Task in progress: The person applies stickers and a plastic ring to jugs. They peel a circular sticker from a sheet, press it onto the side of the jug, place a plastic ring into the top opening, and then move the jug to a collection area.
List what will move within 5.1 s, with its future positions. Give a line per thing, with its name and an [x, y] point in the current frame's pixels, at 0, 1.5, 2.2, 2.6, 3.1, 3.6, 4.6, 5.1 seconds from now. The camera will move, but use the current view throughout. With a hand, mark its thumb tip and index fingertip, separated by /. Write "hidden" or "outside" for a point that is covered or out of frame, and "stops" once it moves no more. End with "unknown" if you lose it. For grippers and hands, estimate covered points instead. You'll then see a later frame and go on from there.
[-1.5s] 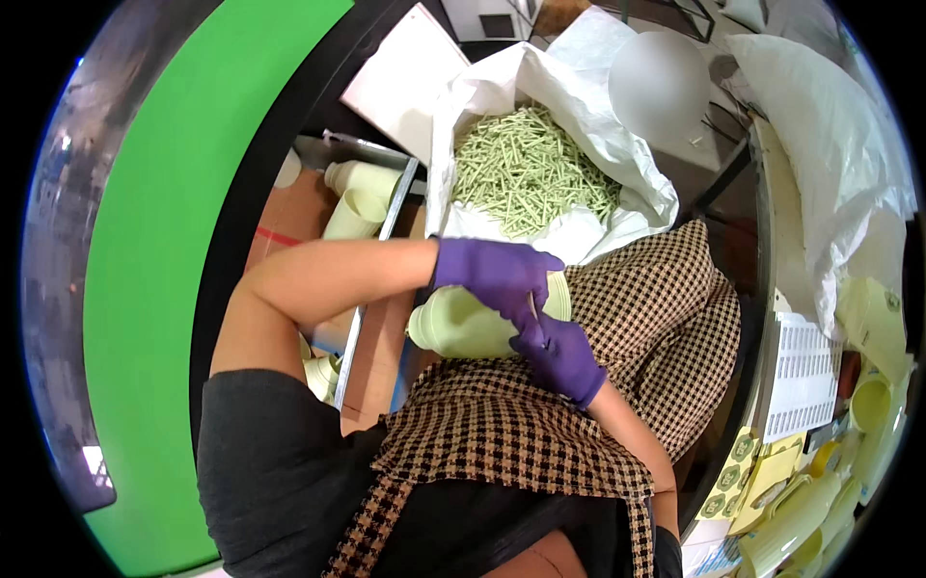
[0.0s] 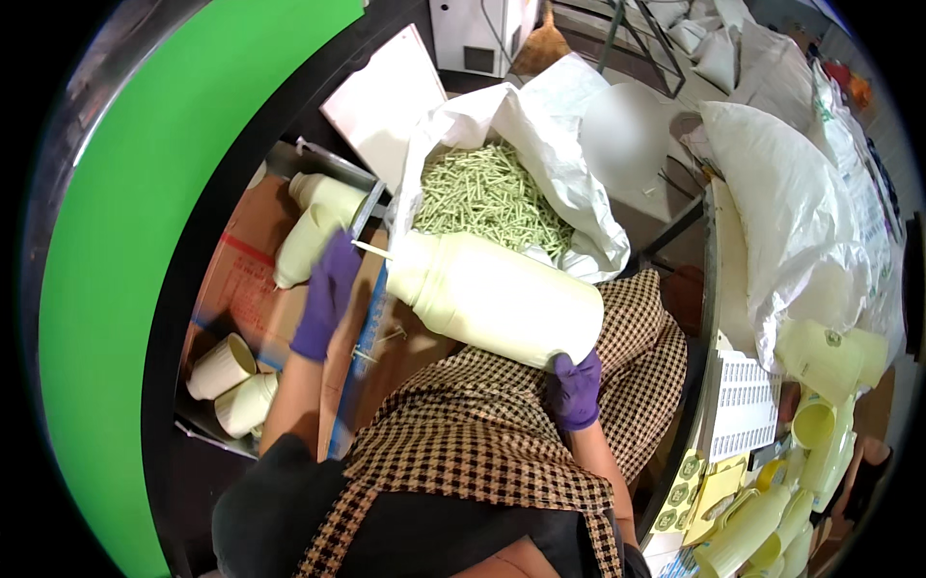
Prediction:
pale green plastic jug: [495, 299] [512, 249] [536, 301] [542, 304] [538, 299] [533, 305] [535, 305] [602, 278]
translucent plastic ring: hidden hidden hidden hidden [584, 333] [598, 379] hidden hidden
left hand: [322, 257]/[344, 230] [531, 276]/[540, 209] [538, 342]/[551, 269] [544, 341]/[557, 260] [543, 335]/[541, 247] [534, 338]/[541, 253] [554, 354]/[580, 299] [542, 382]/[568, 391]
right hand: [559, 357]/[551, 334] [785, 319]/[789, 317] [806, 313]/[824, 294] [804, 315]/[810, 303] [584, 340]/[577, 327] [602, 400]/[605, 393] [537, 337]/[537, 322] [651, 500]/[672, 489]

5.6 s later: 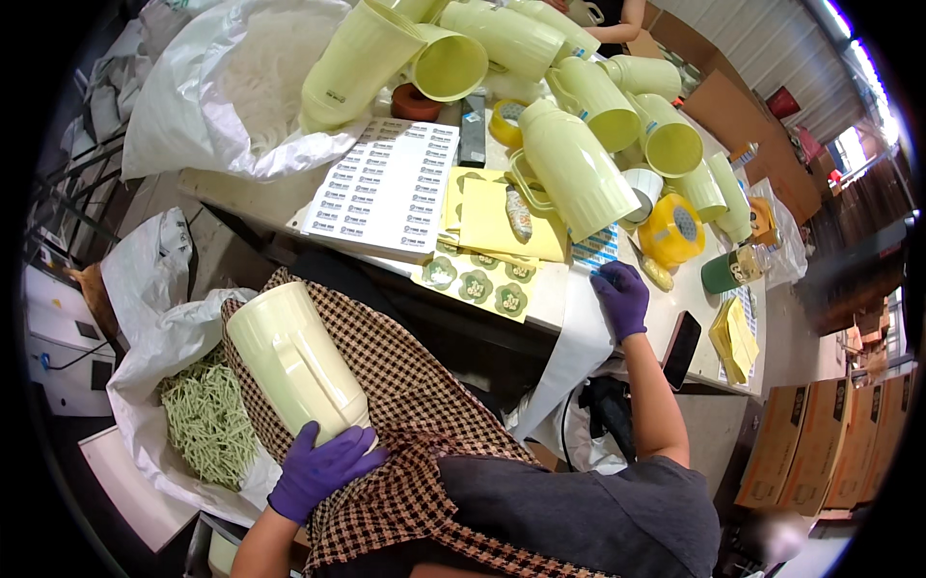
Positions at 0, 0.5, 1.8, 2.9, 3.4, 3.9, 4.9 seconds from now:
pale green plastic jug: [297, 368] [327, 366] [295, 407] [320, 382] stops
pale green plastic jug: [576, 169] [576, 169] [576, 169] [576, 169] [576, 169] [597, 153] [646, 41]
small knife with patterned handle: [518, 214] [518, 214] [518, 214] [512, 186] [521, 190] [526, 193] [538, 200]
blank yellow backing sheet: [509, 220] [509, 220] [487, 343] hidden hidden hidden hidden
left hand: [355, 454]/[378, 449] [362, 450]/[388, 444] [201, 349]/[242, 314] [381, 347]/[393, 319] [473, 270]/[491, 227] [476, 242]/[486, 230] [474, 263]/[479, 231]
right hand: [594, 281]/[601, 272] [310, 308]/[314, 305] [462, 318]/[449, 319] [507, 197]/[525, 175] [523, 211]/[523, 203] [538, 175]/[534, 148] [583, 127]/[583, 109]

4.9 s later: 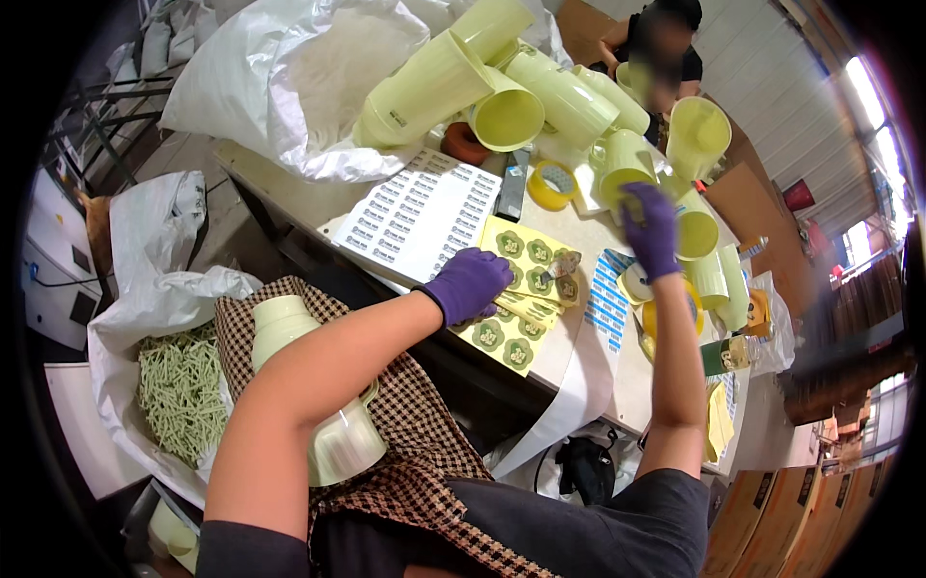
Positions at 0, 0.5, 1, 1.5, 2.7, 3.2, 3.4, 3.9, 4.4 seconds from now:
pale green plastic jug: [696, 139] [658, 131] [658, 131] [658, 131] hidden hidden hidden hidden hidden
small knife with patterned handle: [563, 266] [536, 250] [537, 276] [556, 301] hidden [327, 417] [323, 416] [389, 407] [420, 234]
green flower sticker: hidden hidden hidden [532, 305] hidden [333, 397] [335, 393] [327, 401] hidden
left hand: [491, 312]/[501, 283] [499, 353]/[512, 336] [516, 355]/[521, 341] [505, 324]/[508, 305] [489, 344]/[492, 330] [218, 380]/[205, 343] [236, 389]/[210, 347] [231, 281]/[204, 243] [312, 299]/[295, 310]
right hand: [620, 206]/[624, 189] [522, 244]/[528, 238] [527, 256]/[527, 248] [565, 308]/[555, 277] [591, 225]/[592, 189] [367, 423]/[337, 411] [368, 422]/[337, 409] [421, 408]/[402, 380] [429, 238]/[430, 225]

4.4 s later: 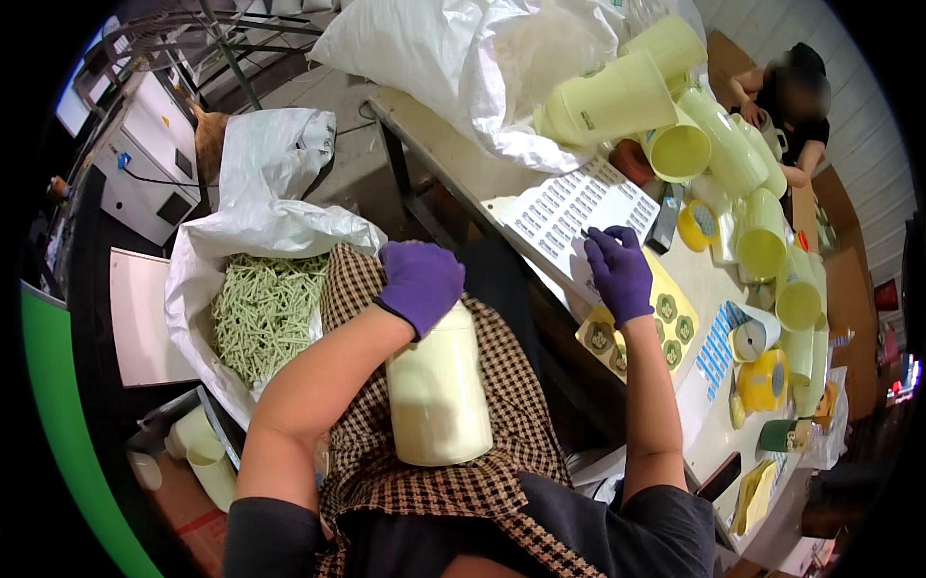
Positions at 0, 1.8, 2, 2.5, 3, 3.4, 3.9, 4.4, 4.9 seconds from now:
pale green plastic jug: [435, 368] [428, 370] [443, 369] [499, 345] [577, 328] [645, 311] [725, 287] stops
pale green plastic jug: outside outside outside outside outside [260, 560] [178, 444] [208, 410] [272, 380]
small knife with patterned handle: [590, 238] [457, 344] hidden hidden hidden hidden [591, 200] stops
small clear logo sticker: hidden [435, 345] [457, 347] [506, 350] hidden hidden hidden hidden hidden
left hand: [458, 268]/[433, 273] [394, 340]/[390, 284] [430, 336]/[403, 277] [419, 398]/[403, 336] [307, 577]/[294, 569] [272, 559]/[272, 557] [243, 462]/[233, 446] [336, 393]/[259, 356] [333, 419]/[296, 414]
right hand: [589, 243]/[589, 230] [476, 368]/[449, 346] [499, 363]/[459, 340] [511, 276]/[503, 243] [545, 220]/[538, 195] [570, 195]/[561, 171] [319, 401]/[310, 306] [326, 424]/[311, 352] [520, 106]/[520, 87]

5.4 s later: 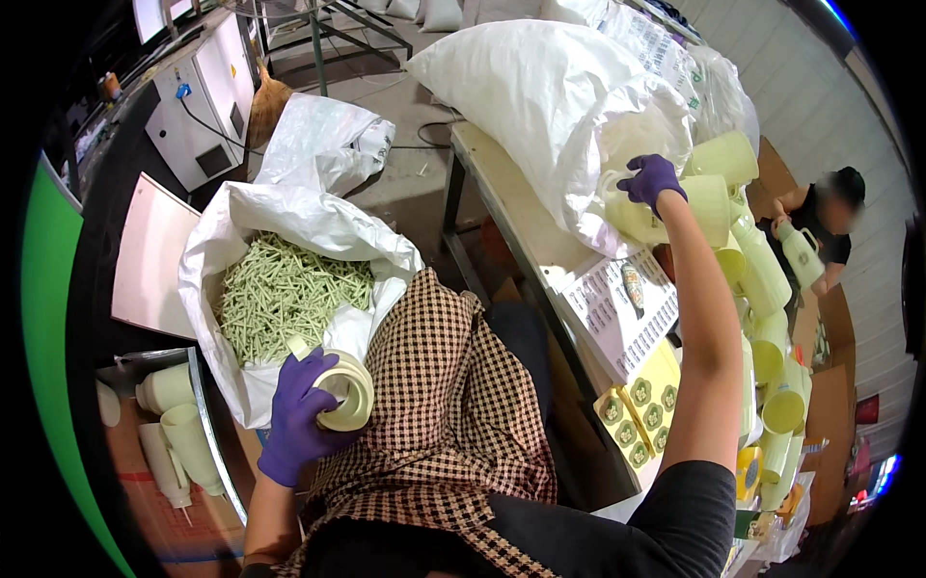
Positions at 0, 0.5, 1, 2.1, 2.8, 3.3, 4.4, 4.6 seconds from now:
pale green plastic jug: [336, 387] [311, 395] [307, 394] [407, 337] [454, 372] [462, 385] [489, 421] [484, 405]
translucent plastic ring: [616, 188] [451, 300] [386, 404] hidden hidden hidden hidden hidden
left hand: [361, 425]/[334, 401] [352, 417]/[280, 352] [363, 420]/[284, 333] [414, 454]/[427, 438] [432, 461]/[473, 487] [439, 465]/[472, 471] [485, 321]/[515, 322] [489, 312]/[502, 308]
right hand: [620, 184]/[624, 172] [483, 314]/[480, 282] [388, 427]/[380, 412] [548, 463]/[553, 453] [692, 472]/[696, 472] [517, 332]/[516, 334] [644, 381]/[655, 376] [644, 383]/[654, 378]

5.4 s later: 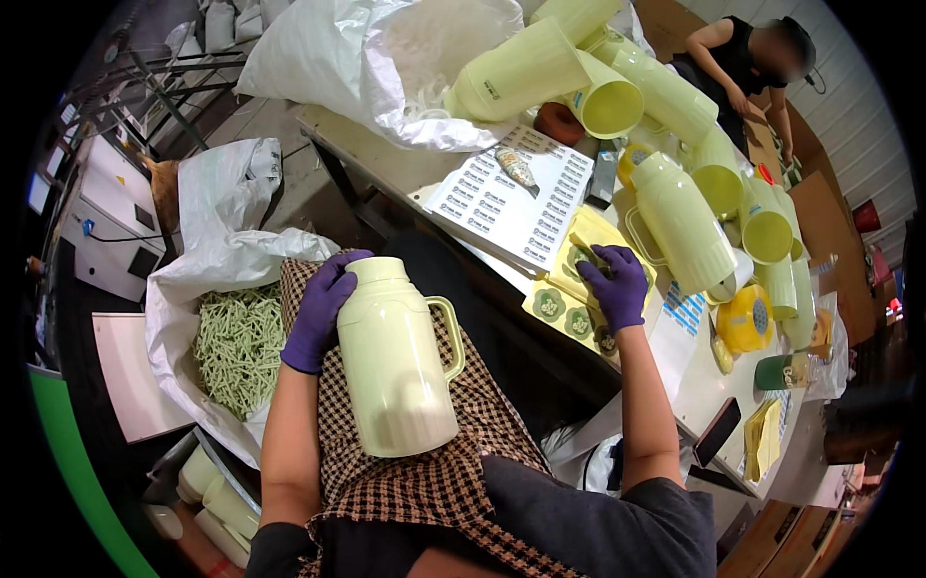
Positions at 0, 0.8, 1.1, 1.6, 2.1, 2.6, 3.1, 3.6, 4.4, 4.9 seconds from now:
small knife with patterned handle: [517, 169] [517, 169] [519, 185] [635, 298] [638, 302] [620, 292] [700, 260] [636, 283] [519, 321] [510, 223]
green flower sticker: hidden hidden hidden hidden hidden [609, 297] [708, 237] [400, 372] [385, 368] hidden
left hand: [355, 275]/[363, 256] [533, 344]/[554, 318] [513, 376]/[529, 359] [583, 320]/[602, 295] [581, 324]/[598, 296] [572, 320]/[592, 301] [560, 305]/[574, 288] [303, 336]/[289, 300] [332, 271]/[345, 249] [413, 250]/[409, 225]
right hand: [580, 268]/[595, 250] [526, 174]/[543, 159] [522, 193]/[526, 176] [645, 305]/[644, 274] [638, 310]/[640, 279] [622, 300]/[620, 274] [690, 275]/[697, 239] [444, 406]/[416, 388] [526, 335]/[522, 304] [513, 222]/[517, 212]

